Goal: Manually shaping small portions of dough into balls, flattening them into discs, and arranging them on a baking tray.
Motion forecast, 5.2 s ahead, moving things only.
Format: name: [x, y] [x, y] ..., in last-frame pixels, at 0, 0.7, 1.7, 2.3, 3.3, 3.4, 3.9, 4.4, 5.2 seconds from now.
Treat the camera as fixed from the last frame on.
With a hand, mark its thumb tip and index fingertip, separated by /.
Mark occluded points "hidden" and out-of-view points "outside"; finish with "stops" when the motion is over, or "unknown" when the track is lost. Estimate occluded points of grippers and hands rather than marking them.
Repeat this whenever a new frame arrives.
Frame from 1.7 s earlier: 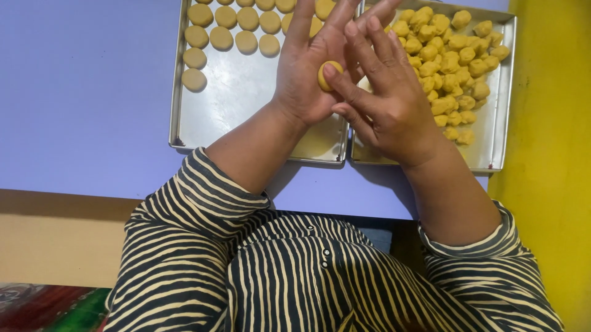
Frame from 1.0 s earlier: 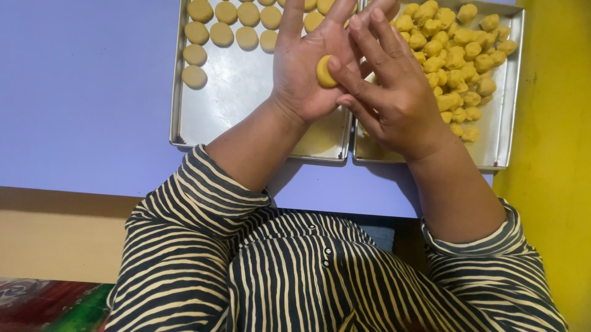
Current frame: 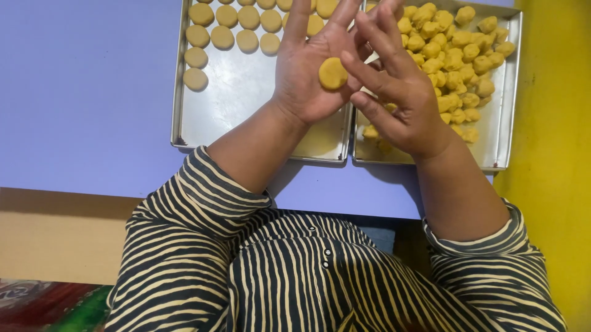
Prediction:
yellow dough disc: [333, 73] [330, 71] [339, 81] [329, 72] [333, 72] [336, 75] [339, 89] [392, 39] hidden
left hand: outside outside [311, 2]/outside outside outside outside [311, 6]/outside [372, 35]/[383, 30] [290, 39]/[280, 12]
right hand: [348, 94]/[337, 63] [334, 104]/[322, 80] [342, 92]/[335, 65] [348, 89]/[335, 67] [339, 89]/[332, 52] [347, 85]/[349, 41] [347, 98]/[346, 85] [398, 46]/[423, 7] [399, 43]/outside

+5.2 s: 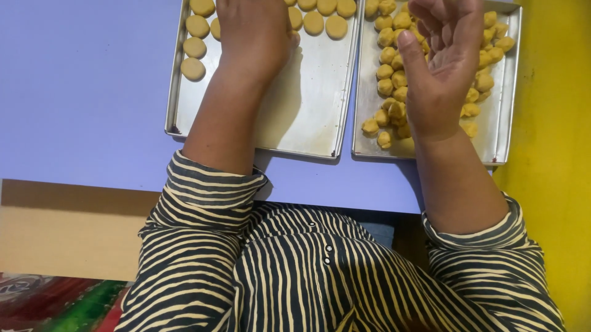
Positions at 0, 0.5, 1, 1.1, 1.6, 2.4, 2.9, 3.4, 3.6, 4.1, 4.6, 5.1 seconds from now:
left hand: [290, 33]/[279, 5] [292, 39]/[284, 32] [276, 26]/[273, 18] [277, 31]/[275, 22] [283, 37]/[283, 24] [364, 35]/[362, 27] [403, 84]/[409, 73] [349, 19]/[377, 8] [338, 11]/[391, 2] [311, 4]/outside [314, 10]/[393, 0] [304, 5]/outside
right hand: [401, 37]/outside [400, 37]/outside [404, 35]/outside [404, 36]/outside [406, 35]/outside [424, 43]/[427, 29] [416, 72]/[422, 60] [413, 60]/[410, 36] [370, 77]/[364, 60] [332, 105]/[328, 58] [338, 99]/[333, 61] [345, 90]/[341, 54]

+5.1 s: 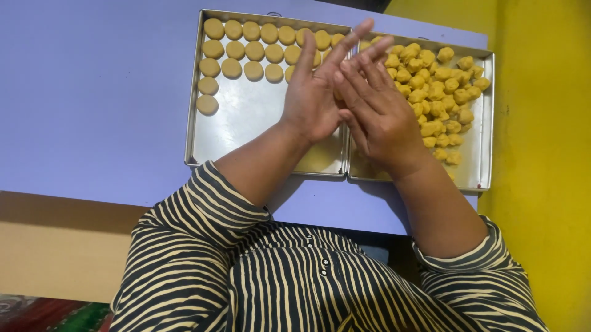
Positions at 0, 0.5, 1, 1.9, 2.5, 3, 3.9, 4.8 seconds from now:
left hand: [301, 36]/[367, 23] [286, 32]/[347, 12] [277, 29]/[340, 8] [269, 29]/[328, 5] [288, 34]/[344, 21] [297, 35]/[361, 19] [302, 33]/[356, 18] [319, 33]/[367, 27]
right hand: [338, 107]/[334, 76] [332, 112]/[331, 81] [326, 118]/[325, 88] [327, 121]/[321, 92] [308, 147]/[296, 111] [315, 124]/[314, 78] [318, 122]/[317, 77] [329, 107]/[325, 69]

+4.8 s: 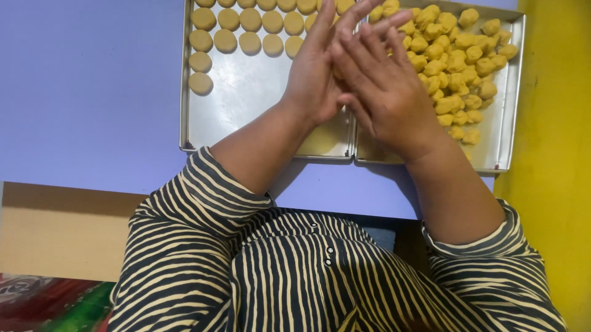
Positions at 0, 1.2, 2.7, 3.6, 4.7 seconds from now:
yellow dough piece: [338, 71] [330, 75] [331, 73] [335, 74] [326, 75]
left hand: [325, 6]/outside [295, 5]/outside [291, 1]/outside [292, 4]/outside outside
right hand: [335, 92]/[331, 49] [330, 102]/[317, 72] [346, 98]/[332, 64] [330, 108]/[314, 81] [347, 106]/[328, 70]

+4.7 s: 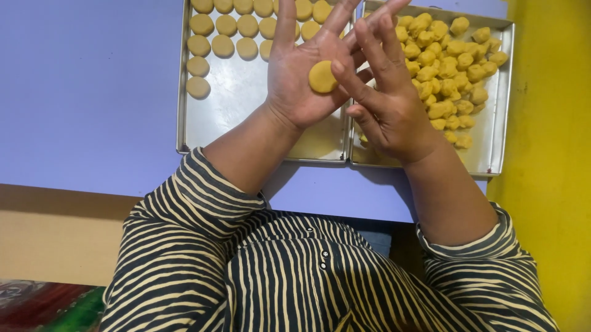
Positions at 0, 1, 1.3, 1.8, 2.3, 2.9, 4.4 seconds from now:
yellow dough piece: [323, 77] [364, 57] [372, 45] [317, 39] [317, 56] [317, 55] [312, 53]
left hand: outside [345, 17]/outside [365, 58]/[353, 45] [318, 40]/[302, 40] [310, 47]/[302, 33] [314, 54]/[314, 41] [327, 16]/[311, 12]
right hand: [343, 106]/[324, 71] [369, 65]/[376, 58] [376, 55]/[384, 46] [382, 49]/[395, 15] [385, 47]/[400, 12] [386, 44]/[403, 9] [454, 11]/outside

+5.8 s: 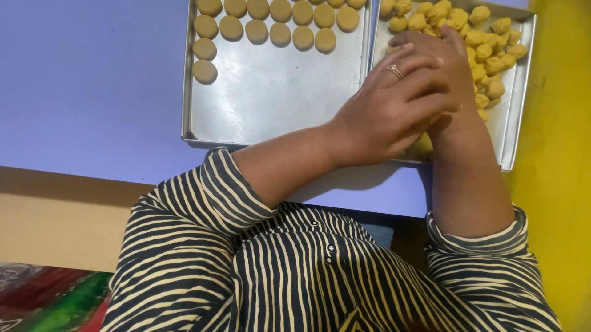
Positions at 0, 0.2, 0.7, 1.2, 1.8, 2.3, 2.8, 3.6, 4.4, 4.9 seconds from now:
yellow dough piece: hidden hidden [362, 66] hidden hidden [353, 70] [359, 68] [347, 63] [348, 75] [348, 81]
left hand: [433, 117]/[452, 106] [410, 55]/[410, 4] [325, 2]/outside outside outside [324, 1]/outside outside outside [317, 3]/outside [317, 2]/outside
right hand: [393, 59]/[389, 61] [413, 47]/[407, 20] [362, 76]/[358, 41] [355, 97]/[349, 65] [328, 129]/[315, 89] [349, 95]/[350, 49] [366, 88]/[363, 50] [350, 88]/[350, 50] [345, 103]/[337, 73] [364, 110]/[352, 78]

